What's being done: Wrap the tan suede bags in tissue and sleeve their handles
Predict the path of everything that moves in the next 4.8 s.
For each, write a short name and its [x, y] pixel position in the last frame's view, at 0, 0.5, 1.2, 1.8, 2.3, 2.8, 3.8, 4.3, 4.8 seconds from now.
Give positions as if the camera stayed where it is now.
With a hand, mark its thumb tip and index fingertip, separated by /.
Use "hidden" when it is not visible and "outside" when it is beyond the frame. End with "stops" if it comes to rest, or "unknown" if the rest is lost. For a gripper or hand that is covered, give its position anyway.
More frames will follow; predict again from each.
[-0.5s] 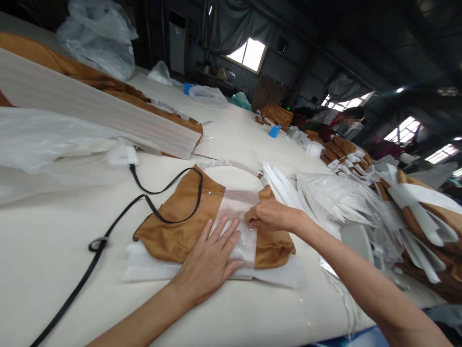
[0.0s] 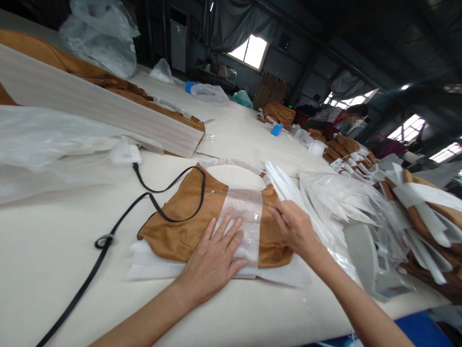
black cable: [148, 194] [148, 194] [148, 194] [148, 194] [148, 194] [148, 194] [148, 194] [135, 193] [109, 194]
piece of clear tape: hidden hidden hidden [412, 281] [400, 308] [235, 236] [230, 227] [228, 223] [228, 223]
left hand: [248, 262]/[244, 234] [228, 257]/[238, 236] [232, 267]/[240, 234] unknown
right hand: [270, 210]/[269, 217] [241, 264]/[244, 233] [398, 263]/[400, 272] [414, 276]/[419, 286] [396, 298]/[397, 312] [240, 238]/[244, 246] [229, 231]/[226, 210] [276, 300]/[270, 290] [288, 268]/[275, 269]

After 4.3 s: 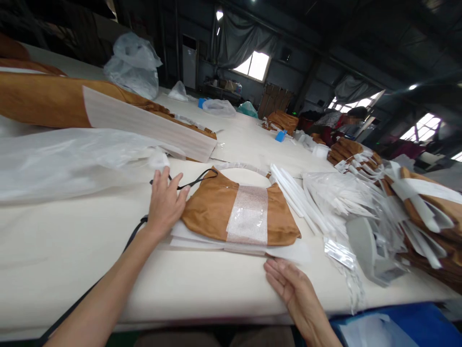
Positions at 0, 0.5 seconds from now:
black cable: [170, 189] [150, 191]
left hand: [186, 190]/[184, 179] [166, 192]/[164, 190]
right hand: [279, 267]/[275, 266] [289, 247]/[280, 250]

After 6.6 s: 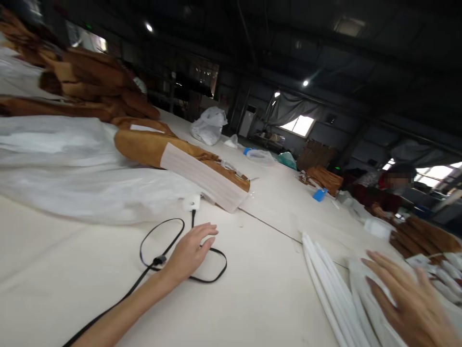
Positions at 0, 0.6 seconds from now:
tan suede bag: [173, 154] [163, 148]
white foam wrapping sheet: [202, 178] [193, 173]
left hand: [215, 238]/[219, 236] [203, 239]/[207, 239]

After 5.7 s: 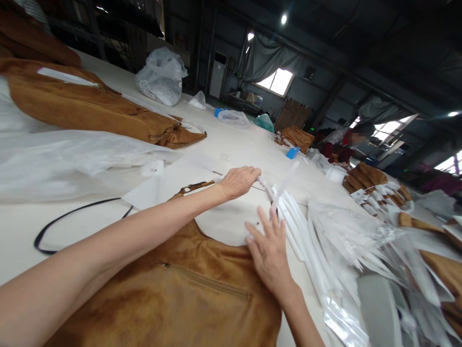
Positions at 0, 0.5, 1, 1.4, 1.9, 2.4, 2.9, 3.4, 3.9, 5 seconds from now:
tan suede bag: [184, 289] [187, 296] [184, 299] [191, 299] [203, 316] [204, 302] [201, 303] [207, 300] [181, 292] [193, 286]
hang tag with string: hidden hidden hidden hidden hidden hidden [349, 321] [419, 270] [294, 290] [284, 288]
left hand: [252, 178]/[255, 178] [252, 180]/[254, 179] [243, 182]/[242, 182] [253, 212]/[255, 209] [286, 247]/[276, 250] [281, 246]/[274, 244] [280, 246]/[274, 242] [278, 247]/[276, 241] [273, 245]/[275, 239] [268, 243]/[274, 237]
right hand: [253, 239]/[248, 228] [265, 194]/[266, 188] [284, 235]/[276, 233] [274, 251]/[272, 251] [267, 270]/[267, 260] outside [347, 340]/[345, 342] [437, 302]/[436, 308] [306, 256]/[304, 260] [280, 247]/[279, 249]

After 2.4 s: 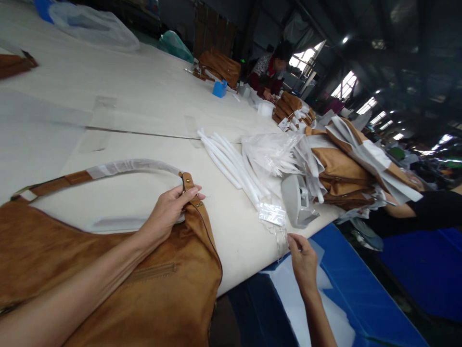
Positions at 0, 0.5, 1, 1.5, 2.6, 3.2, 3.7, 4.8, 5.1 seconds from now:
tan suede bag: [108, 284] [104, 288] [113, 281] [43, 304] [65, 286] [61, 290] [58, 281] [75, 276] [72, 280]
hang tag with string: hidden [270, 214] [305, 162] [222, 218] [213, 221] [205, 219] [207, 225] [212, 212] [210, 213]
left hand: [202, 189]/[201, 189] [200, 189]/[201, 188] [198, 190]/[201, 186] [189, 191]/[197, 185] [182, 191]/[194, 183] [183, 190]/[195, 184] [183, 193]/[176, 192] [196, 161]/[195, 169] [193, 162]/[191, 168]
right hand: [289, 237]/[287, 236] [269, 226]/[269, 227] [311, 177]/[312, 182] [227, 186]/[229, 191] [201, 189]/[204, 192] [191, 196]/[200, 200] [192, 192]/[203, 199] [197, 179]/[200, 184] [196, 178]/[200, 185]

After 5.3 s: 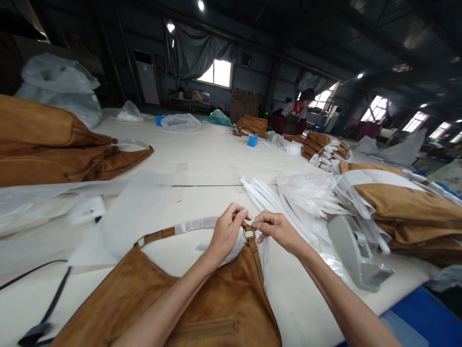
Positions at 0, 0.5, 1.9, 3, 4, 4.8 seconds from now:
tan suede bag: [177, 310] [173, 317] [173, 320] [173, 320] [168, 321] [168, 321]
hang tag with string: [266, 258] [264, 259] [261, 255] [263, 254] [263, 227] [252, 230]
left hand: [248, 211]/[247, 217] [250, 221]/[251, 224] [252, 235]/[253, 240] [248, 227]/[247, 232] [247, 222]/[248, 205] [249, 233]/[259, 215]
right hand: [253, 224]/[254, 229] [251, 226]/[254, 230] [255, 228]/[257, 233] [263, 261]/[255, 239] [268, 223]/[270, 234] [252, 227]/[253, 229]

